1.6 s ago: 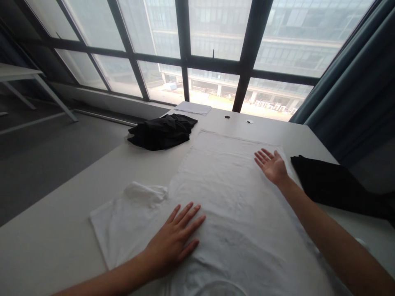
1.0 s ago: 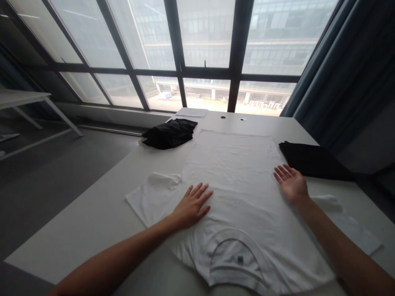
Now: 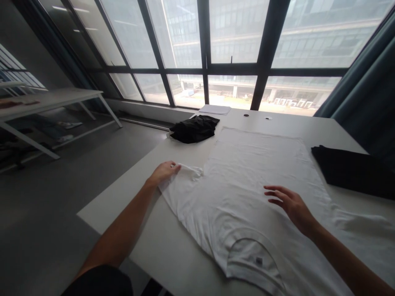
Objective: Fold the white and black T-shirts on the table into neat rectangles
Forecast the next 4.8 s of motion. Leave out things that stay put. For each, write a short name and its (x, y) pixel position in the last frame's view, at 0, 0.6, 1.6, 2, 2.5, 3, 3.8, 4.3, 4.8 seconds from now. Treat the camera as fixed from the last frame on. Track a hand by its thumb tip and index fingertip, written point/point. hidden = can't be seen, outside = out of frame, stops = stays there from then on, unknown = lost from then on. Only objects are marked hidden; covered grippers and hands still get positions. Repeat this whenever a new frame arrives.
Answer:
white T-shirt: (256, 191) (257, 186) (260, 185) (260, 185) (260, 185) (260, 185) (265, 194) (271, 197) (263, 193)
left hand: (180, 166)/(176, 168) (178, 170)/(176, 169) (200, 177)/(200, 164) (202, 180)/(204, 168) unknown
right hand: (274, 190)/(267, 188) (206, 171)/(200, 171) (208, 170)/(206, 161) (207, 171)/(206, 163) (207, 171)/(207, 163) (207, 170)/(207, 163) (213, 171)/(209, 170) (220, 170)/(214, 171) (222, 184)/(225, 168)

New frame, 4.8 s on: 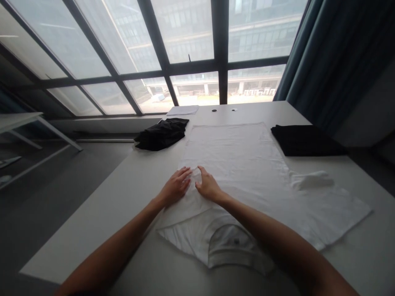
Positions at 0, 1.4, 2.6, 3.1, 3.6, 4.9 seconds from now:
left hand: (191, 180)/(194, 173) (193, 183)/(199, 170) (197, 178)/(201, 170) (199, 179)/(201, 168) (200, 179)/(203, 170) (196, 179)/(201, 168)
right hand: (197, 183)/(198, 166) (194, 202)/(196, 184) (193, 201)/(196, 184) (193, 201)/(197, 184) (194, 201)/(196, 184) (319, 170)/(317, 162)

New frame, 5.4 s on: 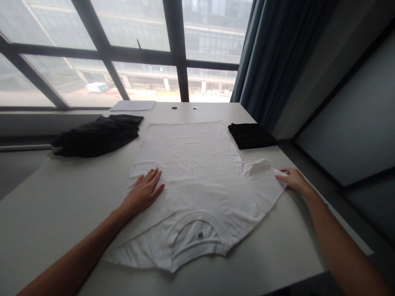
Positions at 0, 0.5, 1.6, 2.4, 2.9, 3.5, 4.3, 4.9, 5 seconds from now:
left hand: (162, 184)/(161, 171) (217, 156)/(220, 161) (233, 202)/(238, 193) (227, 200)/(225, 201) (216, 163)/(221, 159) (235, 192)/(241, 179) (232, 183)/(230, 167) stops
right hand: (275, 175)/(278, 173) (251, 175)/(250, 167) (263, 173)/(258, 170) (249, 183)/(243, 179) (245, 185)/(239, 181) (240, 171)/(234, 163) (239, 170)/(237, 161) (238, 173)/(235, 163) (238, 173)/(235, 163)

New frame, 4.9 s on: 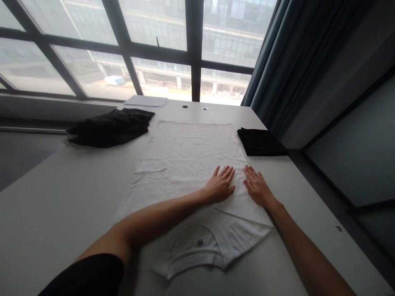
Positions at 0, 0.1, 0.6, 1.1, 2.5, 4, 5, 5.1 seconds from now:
left hand: (235, 187)/(235, 171) (235, 188)/(235, 172) (235, 185)/(234, 172) (163, 175)/(168, 166) (154, 183)/(152, 170) (153, 190)/(157, 177) (154, 198)/(158, 182) (153, 197)/(157, 182)
right hand: (244, 180)/(241, 168) (245, 180)/(242, 169) (245, 181)/(243, 170) (244, 177)/(243, 166) (229, 184)/(226, 172) stops

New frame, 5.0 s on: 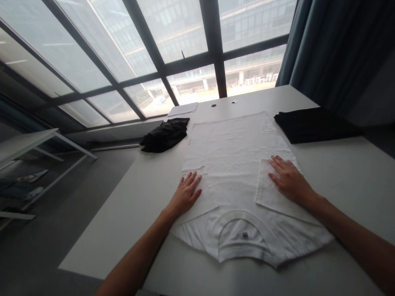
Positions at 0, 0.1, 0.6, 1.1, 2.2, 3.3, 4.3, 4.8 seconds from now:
left hand: (199, 189)/(201, 176) (198, 188)/(200, 175) (197, 186)/(197, 174) (196, 183)/(197, 170) (200, 187)/(200, 174) (196, 185)/(196, 174) (189, 235)/(189, 229) (187, 248)/(188, 239)
right hand: (271, 175)/(267, 161) (270, 175)/(266, 162) (271, 174)/(268, 162) (272, 173)/(268, 160) (270, 176)/(266, 164) (270, 175)/(267, 164) (304, 254)/(300, 242) (307, 248)/(306, 251)

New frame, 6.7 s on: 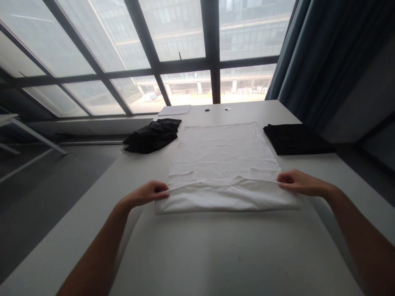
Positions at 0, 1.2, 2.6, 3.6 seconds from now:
white T-shirt: (222, 171) (223, 160) (223, 156) (223, 155)
left hand: (170, 195)/(166, 197) (176, 161)/(173, 163) (225, 169)/(225, 158) (181, 155)/(180, 156)
right hand: (277, 185)/(282, 188) (273, 155)/(274, 154) (229, 164)/(229, 155) (263, 151)/(263, 152)

